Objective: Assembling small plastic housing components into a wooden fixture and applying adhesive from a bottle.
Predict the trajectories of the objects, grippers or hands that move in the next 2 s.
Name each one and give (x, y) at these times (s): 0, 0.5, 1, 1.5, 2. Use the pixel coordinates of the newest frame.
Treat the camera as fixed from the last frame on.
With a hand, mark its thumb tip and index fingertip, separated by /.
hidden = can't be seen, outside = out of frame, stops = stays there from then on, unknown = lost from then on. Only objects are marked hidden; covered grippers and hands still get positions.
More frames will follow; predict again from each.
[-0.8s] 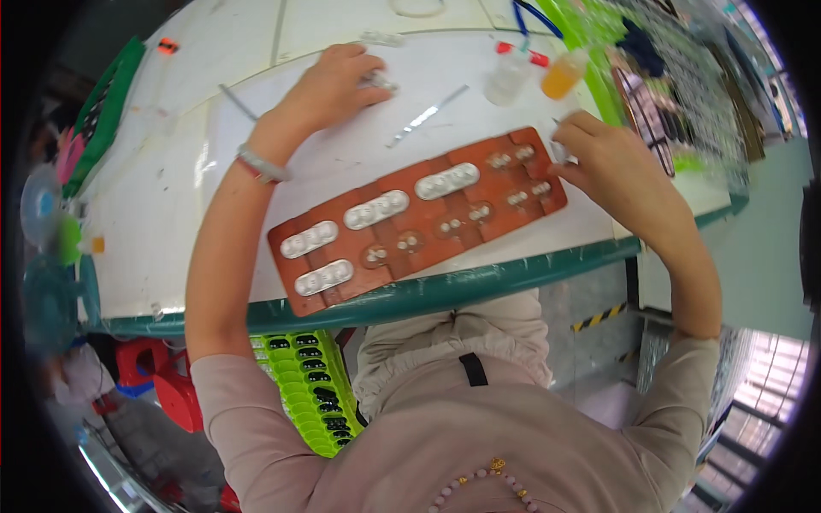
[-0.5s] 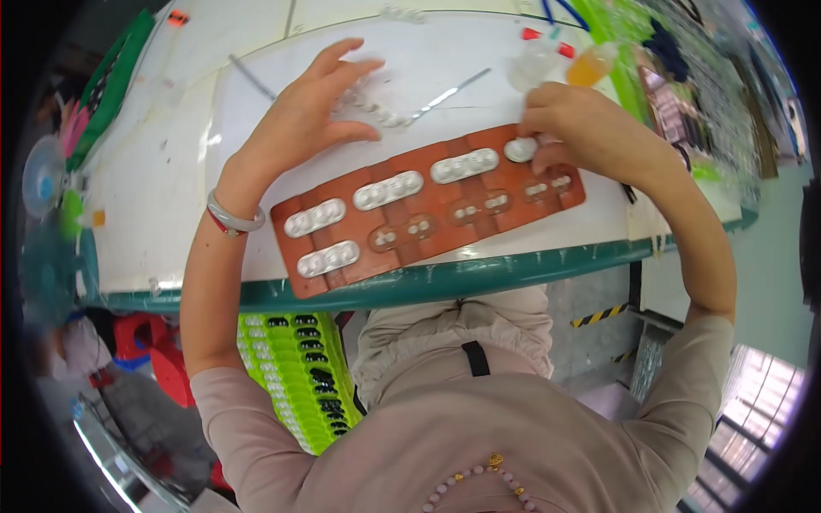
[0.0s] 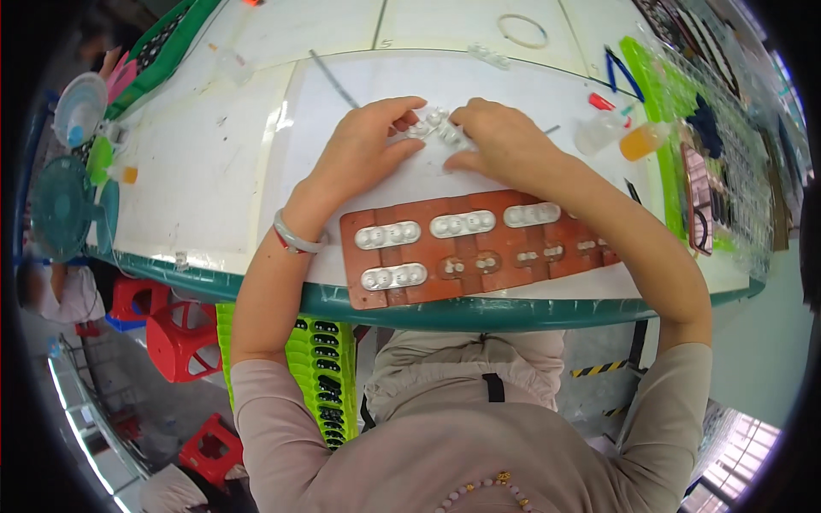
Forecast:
white plastic housing: (416, 128) (423, 125) (473, 253) (476, 257) (461, 263)
white plastic housing: (446, 128) (530, 200) (579, 241) (536, 250) (533, 252)
left hand: (419, 143)/(424, 102) (410, 136)/(419, 112) (456, 270)/(469, 253) (468, 280)/(478, 255) (478, 56)/(478, 41)
right hand: (457, 150)/(462, 116) (546, 232)/(540, 166) (583, 268)/(572, 204) (532, 261)/(553, 239) (587, 286)/(601, 275)

